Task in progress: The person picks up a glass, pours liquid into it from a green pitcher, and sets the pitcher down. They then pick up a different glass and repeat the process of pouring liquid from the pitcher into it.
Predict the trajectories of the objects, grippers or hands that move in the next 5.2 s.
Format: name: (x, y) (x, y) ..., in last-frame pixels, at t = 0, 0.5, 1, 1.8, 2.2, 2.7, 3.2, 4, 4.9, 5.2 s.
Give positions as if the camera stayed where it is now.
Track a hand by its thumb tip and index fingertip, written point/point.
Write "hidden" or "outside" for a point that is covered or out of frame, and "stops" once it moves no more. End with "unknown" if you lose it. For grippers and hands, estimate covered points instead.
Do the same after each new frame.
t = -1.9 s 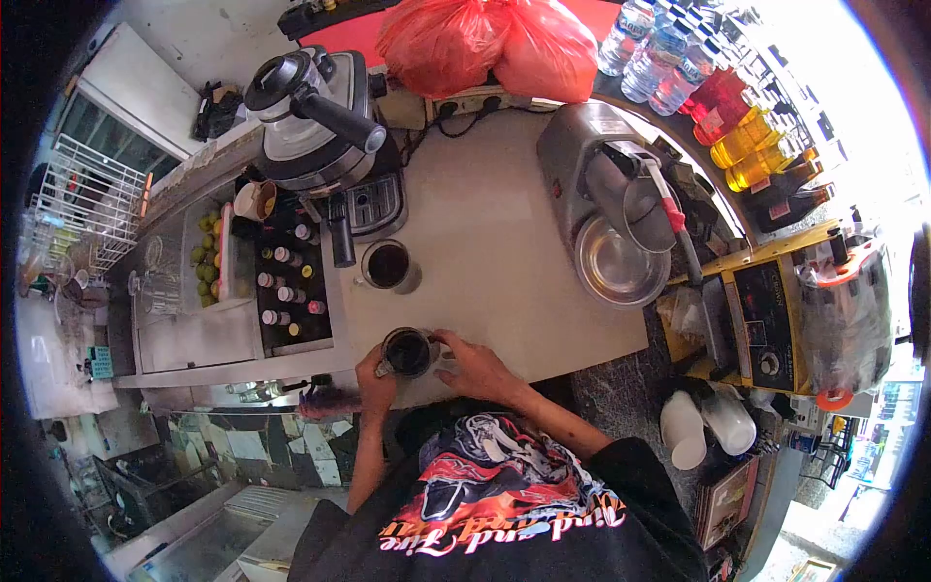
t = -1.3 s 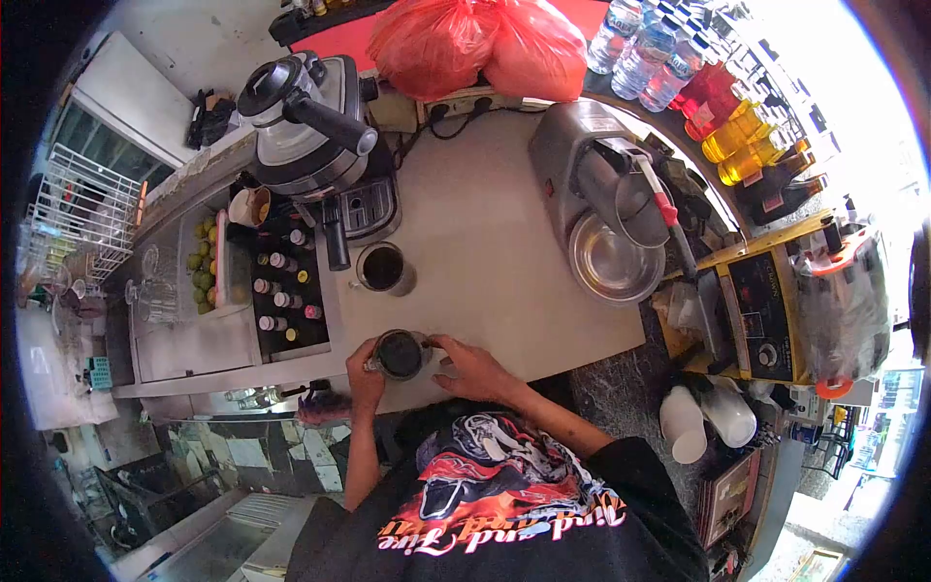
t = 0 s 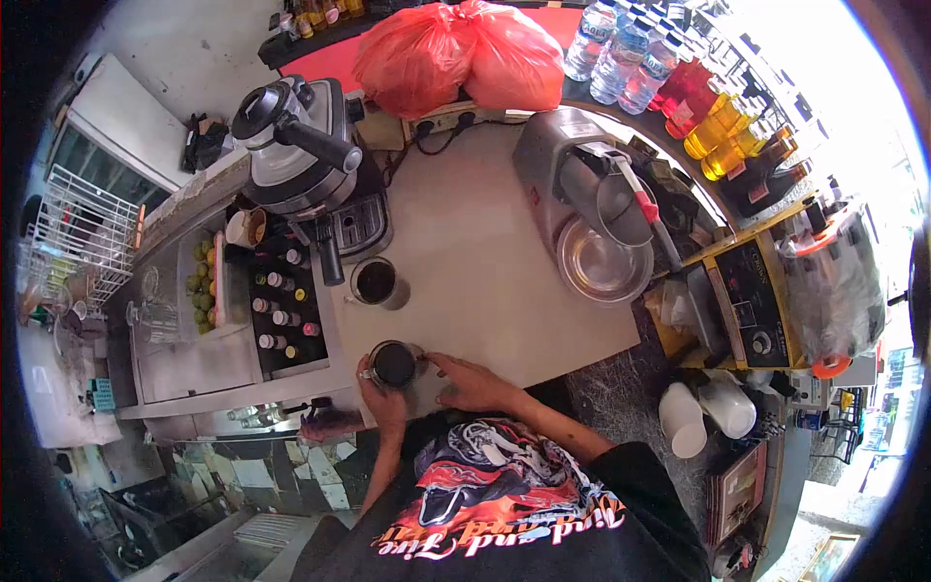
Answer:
clear glass mug: hidden hidden hidden outside outside outside outside (631, 571) (680, 518) (685, 519)
left hand: (387, 372)/(372, 356) (388, 392)/(373, 384) (432, 402)/(423, 402) (628, 503)/(622, 501) (648, 520)/(644, 517) (644, 519)/(641, 517) (645, 522)/(642, 518) (637, 579)/(668, 563) (669, 528)/(703, 508) (673, 530)/(707, 508)
right hand: (442, 399)/(430, 353) (463, 376)/(461, 349) (538, 398)/(540, 378) (646, 542)/(646, 537) outside outside outside outside/(639, 578) (656, 563)/(654, 566) outside

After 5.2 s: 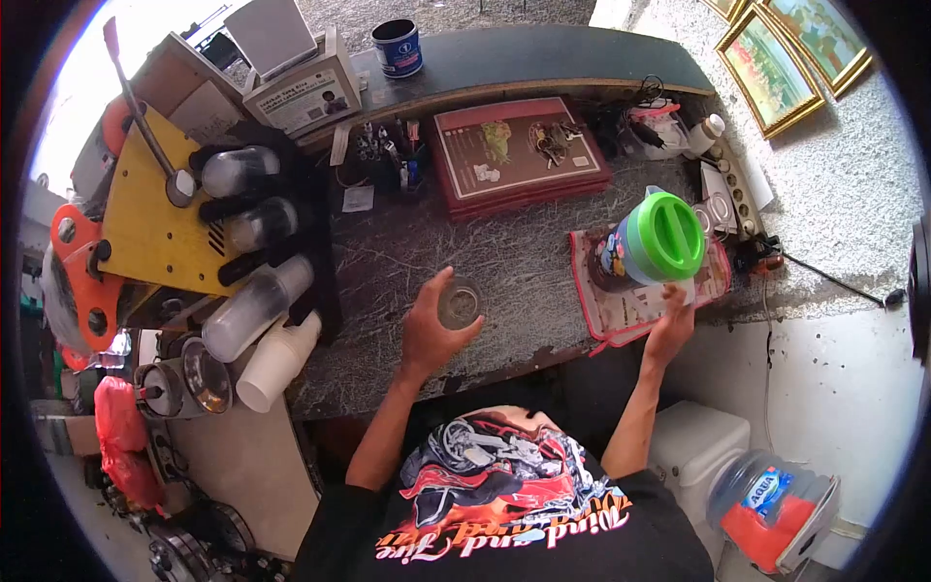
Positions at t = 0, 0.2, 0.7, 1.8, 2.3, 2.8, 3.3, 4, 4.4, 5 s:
plastic pitcher with green lid: (653, 240) (651, 242) (633, 236) (538, 295) stops
left hand: (478, 321)/(448, 268) (486, 316)/(453, 264) (468, 328)/(459, 332) stops
right hand: (686, 289)/(681, 291) (687, 271)/(669, 287) (678, 254)/(674, 281) (548, 296)/(571, 301) (546, 299)/(569, 302) (548, 300)/(571, 303) (551, 297)/(572, 303) (549, 300)/(572, 305) stops

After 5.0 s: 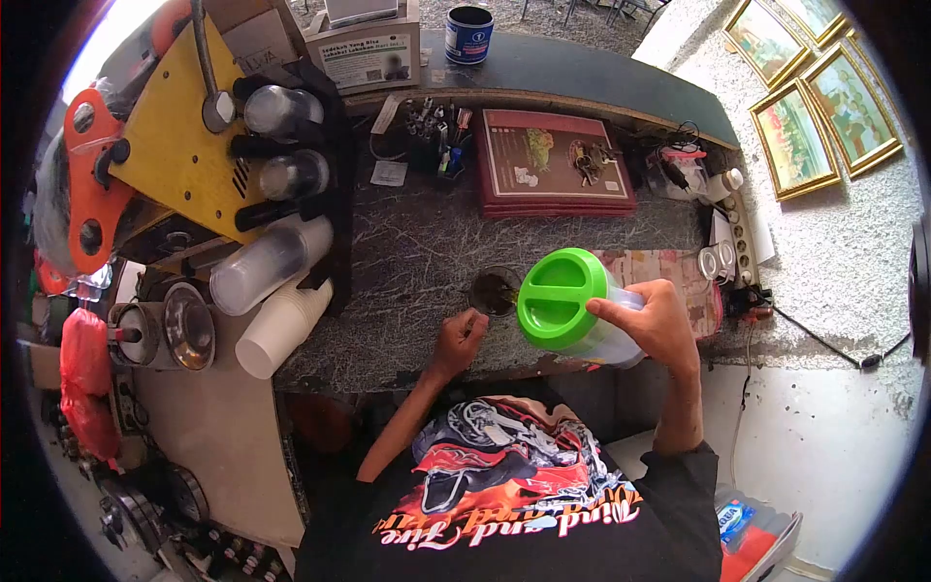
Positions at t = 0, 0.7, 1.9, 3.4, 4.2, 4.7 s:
clear glass mug: (493, 292) (493, 293) (493, 291) (425, 263) (376, 242) (378, 245)
plastic pitcher with green lid: (576, 307) (575, 305) (571, 310) (628, 268) stops
left hand: (484, 318)/(477, 327) (485, 318)/(476, 329) (496, 325)/(475, 335) (431, 292)/(416, 310) (387, 267)/(367, 260) (395, 298)/(364, 287)
right hand: (594, 306)/(609, 313) (590, 305)/(608, 312) (606, 310)/(610, 327) (682, 306)/(660, 301) (689, 281)/(709, 295) (691, 277)/(692, 289)

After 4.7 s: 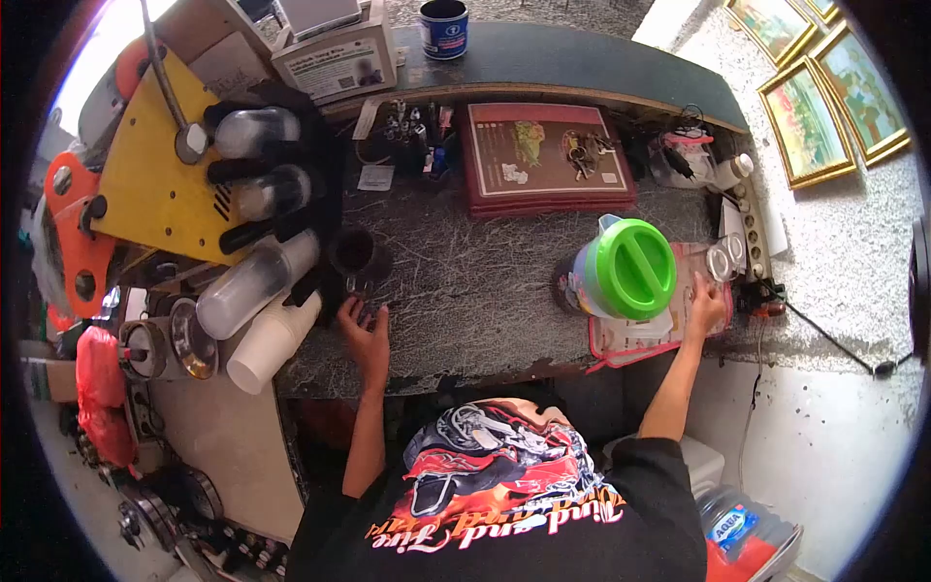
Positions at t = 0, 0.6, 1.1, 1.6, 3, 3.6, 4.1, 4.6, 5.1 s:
clear glass mug: (713, 265) (580, 346) (456, 310) (454, 297) (450, 299) stops
plastic pitcher with green lid: (623, 271) (623, 271) (623, 271) (623, 271) (533, 295) (521, 292) stops
left hand: (382, 307)/(353, 296) (478, 375)/(452, 316) (474, 331)/(443, 280) (468, 320)/(440, 269) (459, 324)/(465, 332) stops
right hand: (696, 273)/(698, 287) (604, 380)/(577, 322) (482, 312)/(444, 335) (572, 327)/(583, 337) (554, 288)/(566, 296) (526, 287)/(555, 289) (514, 284)/(547, 290) (512, 282)/(546, 287) (510, 280)/(545, 276)

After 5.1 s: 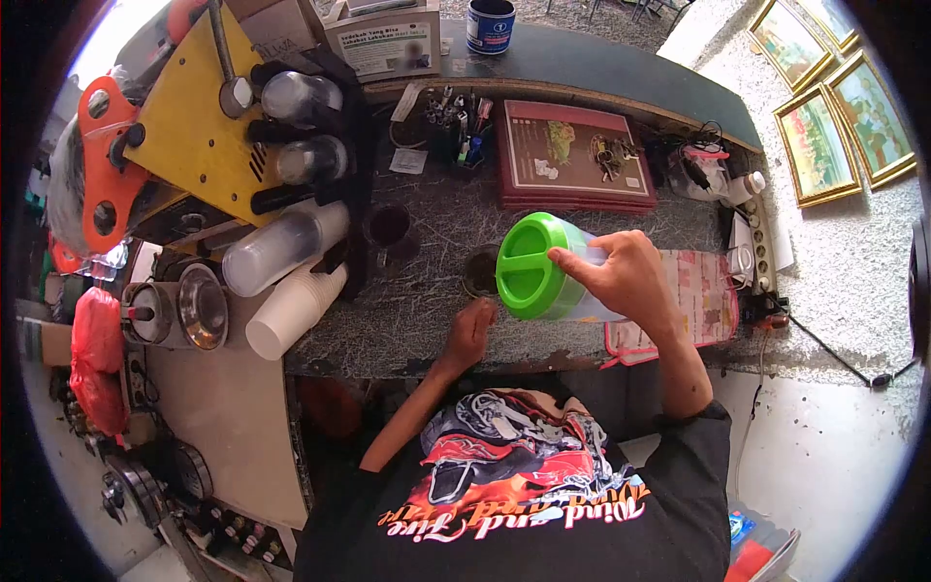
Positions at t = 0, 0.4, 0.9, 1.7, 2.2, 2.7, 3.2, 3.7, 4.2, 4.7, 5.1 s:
clear glass mug: (484, 272) (483, 272) (483, 272) (484, 271) (486, 271) (487, 272) (489, 273) (487, 272) (487, 271) (490, 275) (472, 294)
plastic pitcher with green lid: (554, 269) (552, 268) (552, 268) (552, 268) (556, 271) (568, 274) (670, 245) (673, 253) stops
left hand: (486, 306)/(490, 319) (488, 306)/(488, 319) (486, 306)/(491, 319) (487, 307)/(488, 319) (487, 308)/(489, 321) (484, 307)/(487, 320) (484, 306)/(490, 319) (484, 307)/(488, 321) (484, 304)/(489, 320) (488, 308)/(485, 317) (466, 323)/(453, 327)
right hand: (556, 257)/(583, 259) (553, 255)/(583, 260) (555, 255)/(581, 259) (554, 255)/(583, 258) (566, 261)/(587, 266) (611, 261)/(608, 289) (715, 277)/(698, 277) (716, 289)/(698, 281) (605, 280)/(615, 276) (486, 299)/(486, 247) (473, 320)/(468, 270)

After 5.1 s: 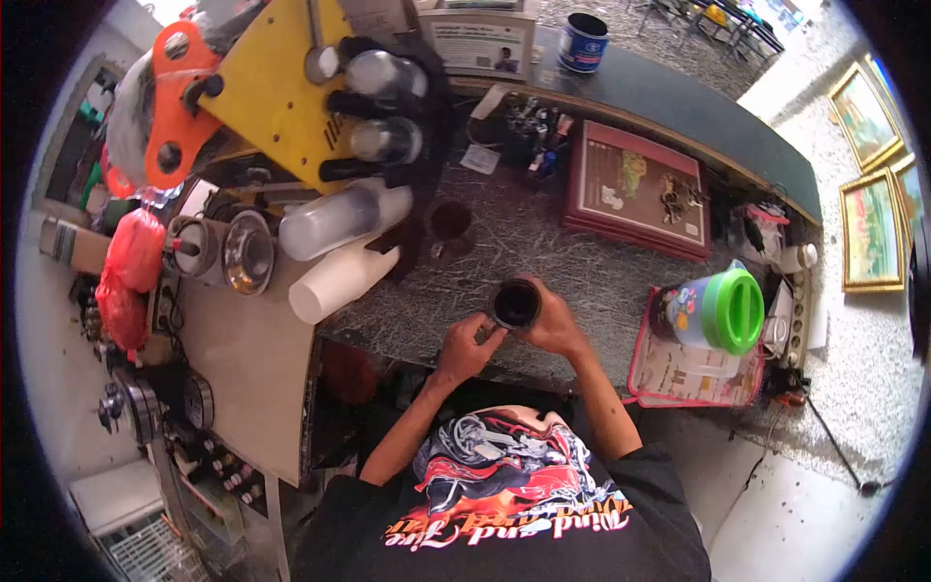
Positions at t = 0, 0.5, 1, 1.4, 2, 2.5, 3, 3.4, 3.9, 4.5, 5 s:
clear glass mug: (515, 304) (439, 325) (350, 348) (303, 348) (274, 354) (249, 373) (235, 400) (225, 418) stops
left hand: (503, 331)/(490, 331) (422, 349)/(414, 344) (340, 372)/(333, 368) (296, 374)/(289, 368) (275, 380)/(268, 373) (253, 398)/(250, 394) (243, 422)/(242, 419) (231, 438)/(230, 436) stops
right hand: (510, 329)/(516, 280) (436, 346)/(441, 298) (353, 364)/(348, 323) (307, 369)/(297, 330) (273, 373)/(261, 340) (249, 391)/(236, 361) (238, 413)/(219, 390) (233, 426)/(211, 406) (229, 431)/(206, 409) (229, 432)/(209, 408) (240, 420)/(222, 402)

